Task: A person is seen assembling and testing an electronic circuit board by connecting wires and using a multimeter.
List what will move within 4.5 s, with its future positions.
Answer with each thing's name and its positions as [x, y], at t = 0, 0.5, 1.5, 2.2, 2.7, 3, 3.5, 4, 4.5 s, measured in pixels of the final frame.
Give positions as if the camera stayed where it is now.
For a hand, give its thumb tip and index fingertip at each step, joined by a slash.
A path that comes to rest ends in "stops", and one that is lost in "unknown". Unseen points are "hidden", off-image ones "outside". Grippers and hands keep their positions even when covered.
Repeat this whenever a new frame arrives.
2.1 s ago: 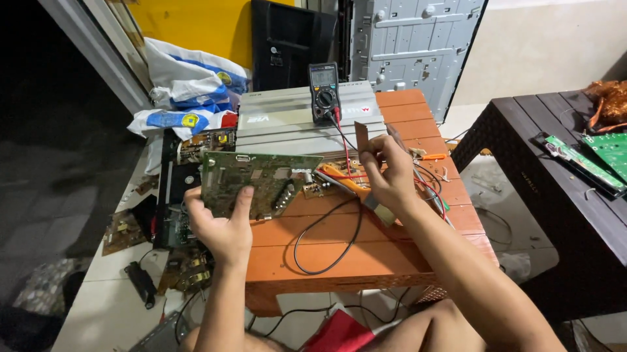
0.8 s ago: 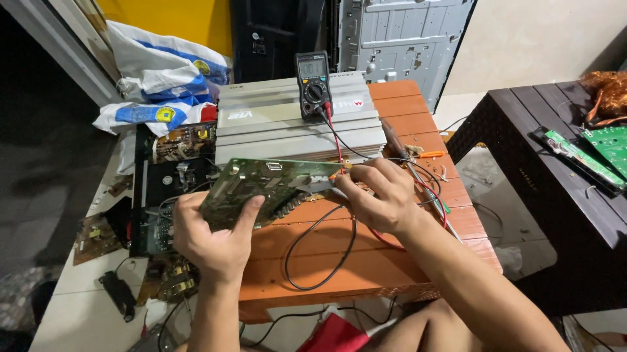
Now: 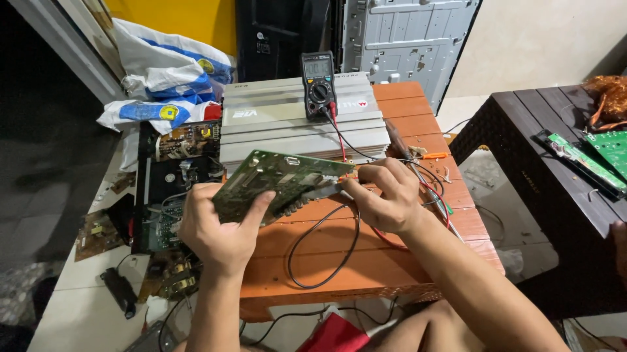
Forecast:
green circuit board with metal ports: [278, 186] [282, 177] [279, 171] [281, 173] [282, 170] [282, 169] [285, 169] [283, 168] [281, 171]
left hand: [277, 193]/[230, 194] [280, 189]/[231, 186] [277, 179]/[228, 177] [279, 182]/[231, 179] [281, 179]/[232, 174] [280, 179]/[234, 173] [282, 178]/[234, 172] [282, 175]/[230, 170] [279, 176]/[228, 171]
right hand: [344, 205]/[342, 182] [340, 202]/[342, 184] [356, 177]/[346, 176] [359, 175]/[347, 177] [355, 178]/[344, 180] stops

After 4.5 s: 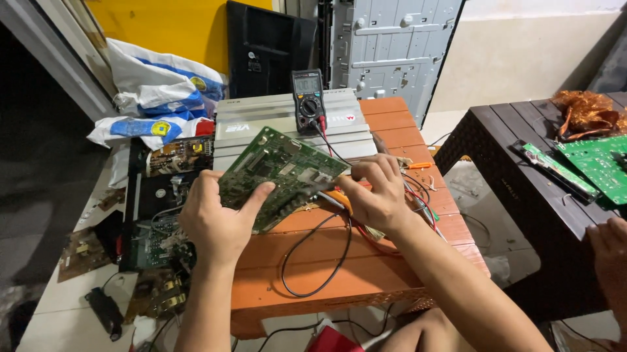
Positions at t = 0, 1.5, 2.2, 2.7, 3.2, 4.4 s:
green circuit board with metal ports: [277, 177] [273, 195] [254, 200] [257, 180] [265, 187] [268, 184]
flat metal cutter blade: [325, 187] [391, 121] [351, 143] [312, 184] [313, 188] [306, 165]
left hand: [276, 182]/[227, 177] [271, 201]/[230, 202] [258, 202]/[222, 208] [264, 194]/[219, 181] [273, 152]/[253, 141] [301, 174]/[282, 134]
right hand: [347, 181]/[339, 181] [392, 135]/[391, 138] [358, 154]/[355, 155] [318, 189]/[314, 185] [320, 194]/[317, 193] [320, 164]/[313, 163]

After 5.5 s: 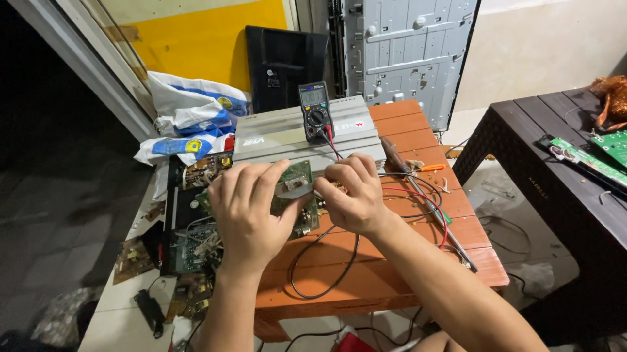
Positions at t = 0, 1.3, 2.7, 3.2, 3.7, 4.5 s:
flat metal cutter blade: [302, 192] [300, 195] [299, 196] [303, 182] [308, 183] [309, 181]

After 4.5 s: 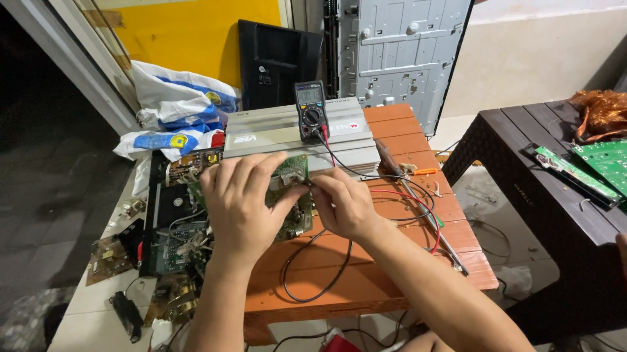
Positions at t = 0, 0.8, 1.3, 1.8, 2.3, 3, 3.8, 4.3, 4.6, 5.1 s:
flat metal cutter blade: [307, 181] [309, 179] [309, 182] [310, 181] [306, 180] [306, 176] [305, 179] [308, 185] [330, 171] [351, 151]
left hand: [313, 188]/[287, 151] [313, 186]/[287, 152] [312, 185]/[287, 152] [310, 186]/[286, 152] [308, 182]/[285, 152] [310, 188]/[289, 157] [312, 193]/[293, 160] [315, 198]/[295, 166] [313, 199]/[292, 166] [309, 202]/[287, 171]
right hand: [312, 182]/[307, 176] [311, 183]/[309, 177] [312, 186]/[310, 180] [313, 188]/[311, 183] [311, 189]/[305, 182] [318, 176]/[312, 176] [316, 182]/[312, 182] [318, 186]/[312, 187] [339, 174]/[333, 174] [350, 164]/[349, 157]

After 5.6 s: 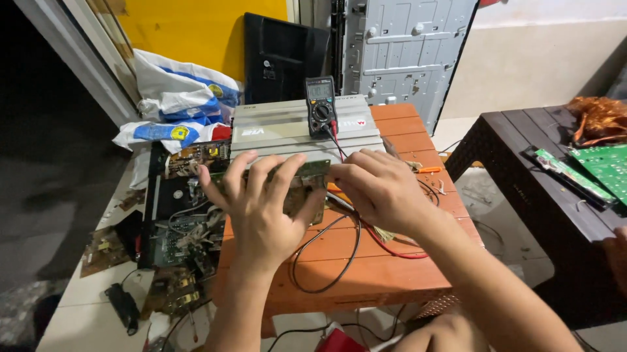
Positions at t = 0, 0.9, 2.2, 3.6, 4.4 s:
right hand: [339, 181]/[331, 172] [332, 182]/[323, 175] [328, 191]/[316, 179] [331, 181]/[328, 177] [332, 192]/[328, 181]

